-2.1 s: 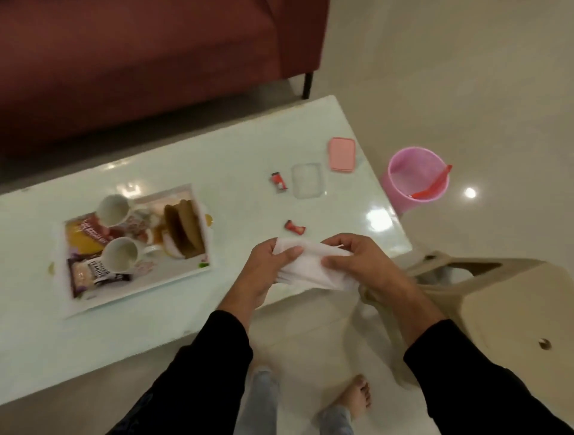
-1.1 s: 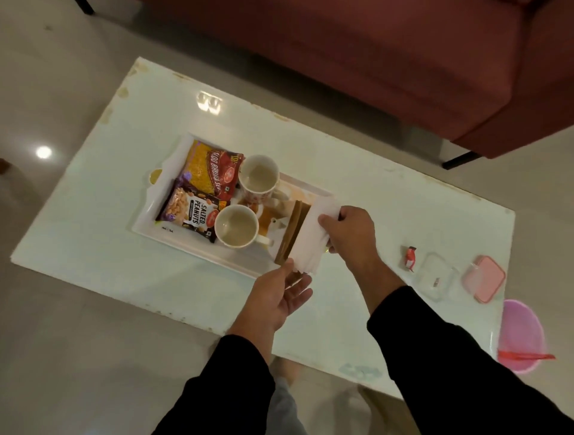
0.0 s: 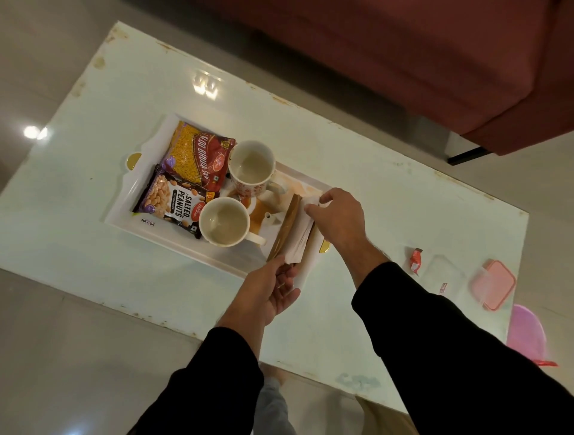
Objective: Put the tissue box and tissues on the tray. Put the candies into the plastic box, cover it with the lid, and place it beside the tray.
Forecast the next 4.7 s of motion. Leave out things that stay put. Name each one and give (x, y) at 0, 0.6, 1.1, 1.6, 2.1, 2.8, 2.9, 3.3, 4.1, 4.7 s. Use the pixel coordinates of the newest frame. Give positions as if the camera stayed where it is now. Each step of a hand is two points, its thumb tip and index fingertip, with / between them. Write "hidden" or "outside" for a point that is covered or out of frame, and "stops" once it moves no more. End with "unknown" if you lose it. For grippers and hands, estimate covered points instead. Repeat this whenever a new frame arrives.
clear plastic box: (444, 277) (444, 277) (444, 277) (444, 277) (466, 285) (437, 275) (424, 274) (436, 274) stops
red wrapped candy: (396, 327) (396, 327) (396, 327) (396, 327) (396, 327) (396, 327) (396, 327) (396, 327) (395, 302) (383, 250)
left hand: (285, 258)/(295, 269) (300, 267)/(304, 280) (379, 310)/(373, 320) (457, 319)/(454, 321) (460, 294)/(445, 278) (384, 275)/(388, 274) (371, 274)/(370, 272) (357, 270)/(359, 280) (404, 301)/(404, 304) (398, 254)/(384, 250)
right hand: (310, 207)/(319, 204) (335, 246)/(348, 240) (406, 339)/(413, 338) (500, 350)/(505, 351) (476, 298)/(477, 296) (417, 286)/(417, 274) (404, 283)/(405, 271) (419, 292)/(413, 291) (402, 315)/(401, 311) (428, 272)/(427, 279)

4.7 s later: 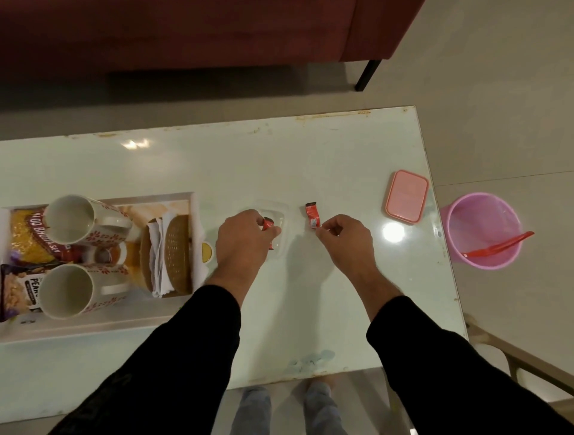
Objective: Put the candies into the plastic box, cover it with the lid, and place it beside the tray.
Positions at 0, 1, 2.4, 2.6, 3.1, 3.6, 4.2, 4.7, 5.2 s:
pink plastic lid: (406, 196) (406, 196) (405, 196) (409, 194) (408, 197) (337, 213) (276, 245) (271, 236) (273, 232)
red wrapped candy: (312, 215) (292, 230) (260, 251) (260, 251) (260, 251) (260, 251) hidden hidden hidden
left hand: (278, 224)/(265, 227) (253, 235)/(248, 240) (380, 214)/(373, 200) (399, 203)/(388, 192) (413, 192)/(395, 194) (330, 209)/(334, 212) (259, 243)/(256, 232) (250, 226)/(250, 227) (253, 223)/(247, 217)
right hand: (318, 224)/(323, 231) (289, 230)/(297, 239) (421, 208)/(424, 204) (419, 202)/(427, 201) (415, 201)/(417, 202) (359, 220)/(364, 207) (293, 246)/(293, 253) (287, 233)/(291, 233) (289, 230)/(289, 232)

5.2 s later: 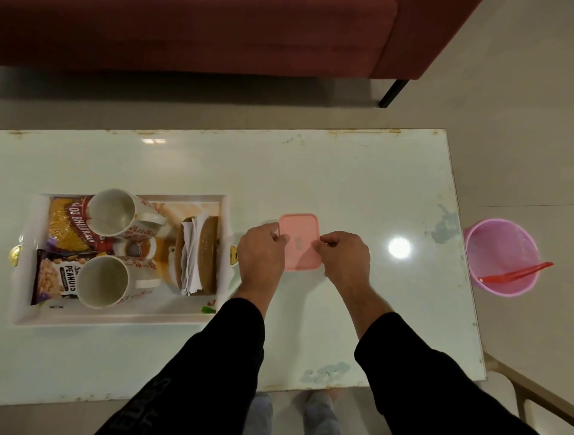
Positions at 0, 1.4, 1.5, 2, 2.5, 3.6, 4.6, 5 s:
clear plastic box: hidden (300, 250) (299, 250) (298, 254) (295, 264) (273, 211) (271, 213) (310, 208)
pink plastic lid: (300, 241) (302, 266) (299, 246) (298, 251) (295, 263) (272, 206) (270, 209) (309, 202)
left hand: (283, 230)/(276, 224) (287, 279)/(281, 279) (286, 275)/(283, 274) (299, 278)/(293, 279) (267, 262)/(267, 264) (250, 224)/(250, 219) (254, 218)/(248, 217) (284, 240)/(281, 224)
right hand: (317, 241)/(316, 242) (314, 276)/(317, 277) (316, 270)/(319, 274) (319, 262)/(327, 264) (317, 260)/(324, 262) (298, 205)/(300, 195) (294, 216)/(296, 217) (333, 212)/(333, 215)

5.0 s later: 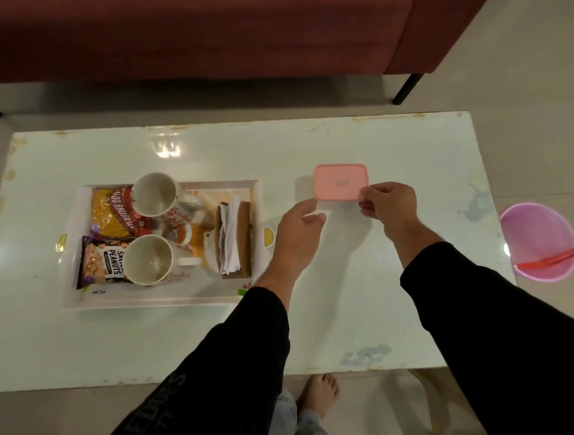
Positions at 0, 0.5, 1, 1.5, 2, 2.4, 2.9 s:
white serving tray: (166, 242) (166, 242) (165, 243) (185, 239) (200, 235) stops
left hand: (321, 216)/(316, 203) (49, 215)/(68, 219) (72, 245)/(65, 240) (93, 245)/(85, 236) (106, 237)/(97, 231) (244, 168)/(250, 166) (308, 200)/(310, 198)
right hand: (364, 191)/(365, 194) (268, 235)/(277, 232) (258, 237)/(269, 229) (278, 233)/(287, 227) (293, 223)/(305, 219) (365, 187)/(379, 186) (352, 191)/(360, 180)

